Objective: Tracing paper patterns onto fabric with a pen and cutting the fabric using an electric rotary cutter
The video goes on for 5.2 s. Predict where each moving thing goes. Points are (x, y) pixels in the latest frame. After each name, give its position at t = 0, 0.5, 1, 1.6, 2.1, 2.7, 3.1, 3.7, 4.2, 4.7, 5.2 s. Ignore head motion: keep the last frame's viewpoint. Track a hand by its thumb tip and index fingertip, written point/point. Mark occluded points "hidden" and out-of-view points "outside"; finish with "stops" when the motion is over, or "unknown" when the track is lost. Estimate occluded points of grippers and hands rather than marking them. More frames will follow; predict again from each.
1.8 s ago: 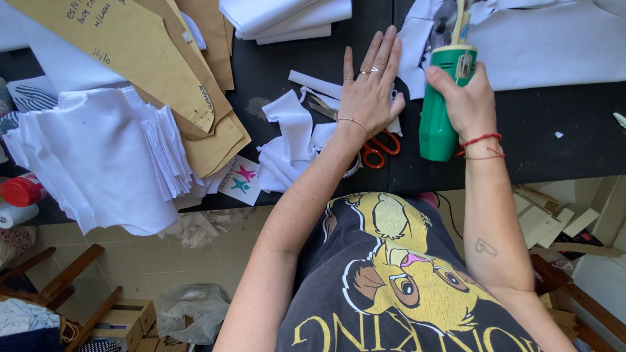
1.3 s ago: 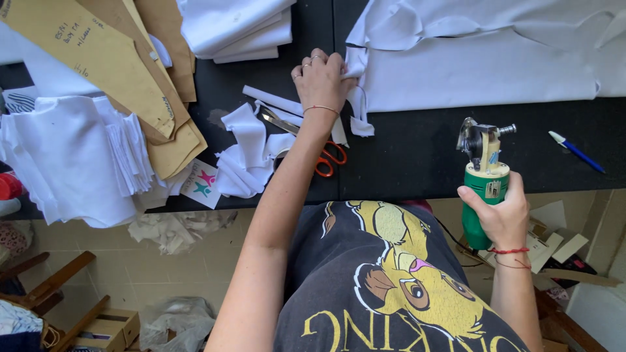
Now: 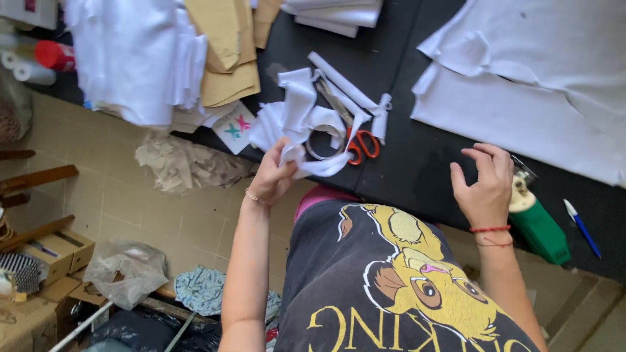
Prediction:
blue pen with white cap: (583, 229) (583, 229) (583, 229) (565, 222) (569, 187) (540, 177) (531, 173) (466, 222) (456, 212) (434, 114) (442, 86)
roll of masking tape: (324, 142) (324, 142) (324, 142) (324, 142) (326, 140) (430, 189) (433, 187) (409, 164) (379, 155) (300, 96) (304, 101)
white fabric scrap strip: (318, 164) (126, 159) hidden hidden hidden hidden hidden hidden hidden hidden hidden
cut white fabric piece: (518, 119) (518, 119) (518, 119) (518, 119) (518, 119) (518, 119) (518, 119) (518, 119) (518, 119) (518, 119) (531, 117)
left hand: (296, 161)/(289, 155) (137, 168)/(127, 174) (267, 106)/(267, 106) (376, 149)/(382, 148) (342, 159)/(331, 150) (422, 194)/(418, 202) (426, 196)/(418, 202) (419, 181)/(414, 186) (420, 160)/(419, 158) (324, 111)/(332, 85) (436, 114)/(414, 100)
right hand: (459, 163)/(467, 151) (418, 126)/(418, 103) (512, 163)/(509, 152) (562, 230)/(574, 230) (572, 175)/(567, 176) (457, 172)/(467, 188) (450, 164)/(460, 183) (434, 171)/(435, 163) (436, 158)/(433, 163) (440, 101)/(445, 96) (439, 86)/(463, 68)

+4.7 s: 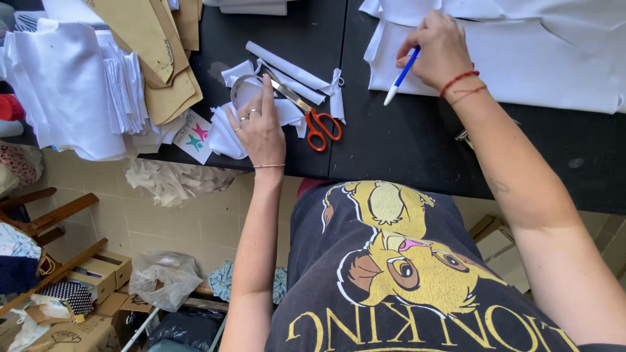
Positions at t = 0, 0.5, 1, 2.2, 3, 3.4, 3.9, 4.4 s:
green electric rotary cutter: (466, 140) (466, 140) (466, 140) (466, 140) (466, 140) (587, 148) outside outside
blue pen with white cap: (402, 75) (406, 38) (518, 76) outside (392, 94) stops
cut white fabric piece: (499, 65) (507, 57) (485, 68) outside outside stops
large white fabric sheet: (548, 18) (548, 18) (548, 18) (548, 18) (548, 18) outside outside outside
left hand: (273, 104)/(267, 77) (393, 80)/(371, 67) (433, 121)/(467, 79) outside (501, 30)/outside (582, 32)/(565, 12) outside/(596, 20) outside/(596, 31)
right hand: (401, 62)/(404, 55) (396, 44)/(419, 17) (495, 89)/outside outside (490, 121)/(498, 109) (520, 177)/(540, 143) outside outside

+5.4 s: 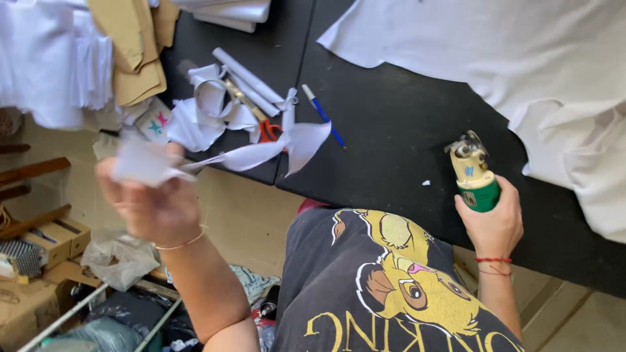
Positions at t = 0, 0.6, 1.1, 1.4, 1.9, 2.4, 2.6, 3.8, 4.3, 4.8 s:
green electric rotary cutter: (475, 178) (462, 182) (459, 195) stops
large white fabric sheet: (509, 59) (509, 59) (509, 59) (520, 52) (559, 35) outside (563, 61) (527, 70) (538, 61) (551, 49)
white fabric scrap strip: (230, 156) (68, 165) hidden hidden hidden hidden hidden hidden hidden hidden
left hand: (145, 181)/(142, 174) (74, 172)/(68, 167) (262, 66)/(271, 61) (358, 36)/(344, 13) (361, 10)/(373, 1) outside (402, 55)/(392, 20) (367, 86)/(374, 81) unknown
right hand: (460, 198)/(495, 178) (437, 198)/(467, 187) (566, 200)/(550, 200) outside/(595, 190) outside unknown

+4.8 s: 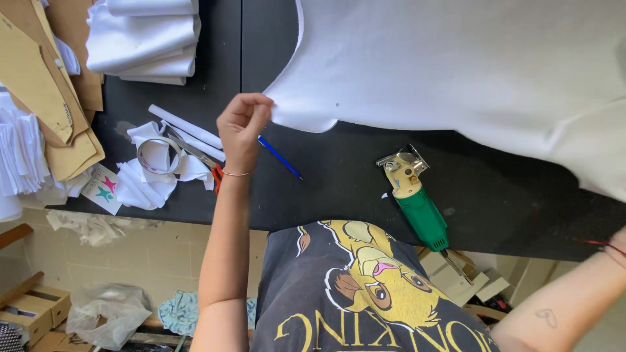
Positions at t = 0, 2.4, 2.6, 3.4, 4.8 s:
green electric rotary cutter: (414, 198) (385, 209) (385, 211) (377, 229) (377, 229)
blue pen with white cap: (280, 157) (280, 157) (280, 157) hidden (278, 177)
large white fabric sheet: (455, 68) (434, 89) stops

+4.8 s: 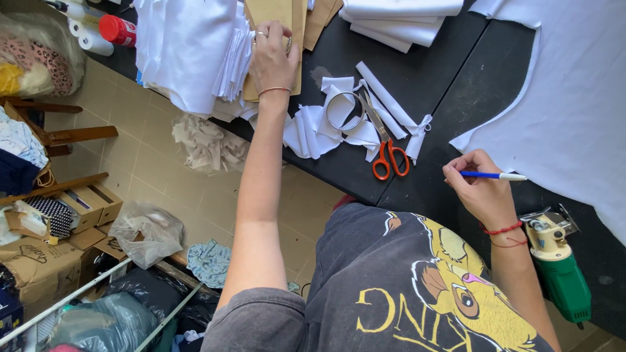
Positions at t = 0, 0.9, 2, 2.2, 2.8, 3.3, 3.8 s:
blue pen with white cap: (486, 175) (504, 189) (552, 166) (563, 172) outside (614, 208) (589, 210)
large brown paper pattern: hidden (243, 34) (492, 149) (524, 144) outside outside outside
left hand: (288, 49)/(287, 36) (227, 33)/(231, 42) (455, 152)/(455, 139) (488, 169)/(482, 152) (547, 136)/(538, 118) (543, 102)/(534, 101) (543, 117)/(530, 111)
right hand: (445, 168)/(456, 173) (462, 172)/(463, 185) (521, 171)/(540, 151) (535, 180)/(578, 152) outside outside outside/(625, 186)

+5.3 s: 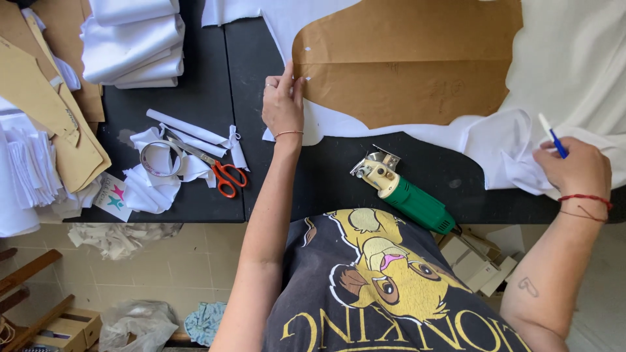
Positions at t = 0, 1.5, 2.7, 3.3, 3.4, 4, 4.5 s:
blue pen with white cap: (554, 137) (512, 61) (364, 129) (396, 107) (403, 101) (386, 84) (417, 72)
large white fabric sheet: (553, 83) (509, 80) stops
large brown paper pattern: (406, 61) (412, 58) (443, 49) stops
tan and brown paper pattern pieces: (37, 90) (37, 90) outside (297, 112) (312, 111) (326, 103) (349, 100)
left hand: (299, 80)/(290, 62) (311, 130)/(302, 102) outside (276, 166)/(278, 164) (285, 168)/(286, 159) (298, 164)/(296, 162) (316, 161)/(310, 152)
right hand: (538, 153)/(542, 149) (494, 76)/(503, 74) (368, 106)/(359, 107) (396, 85)/(381, 94) (384, 99)/(385, 98) (363, 91)/(372, 93) (387, 91)/(409, 78)

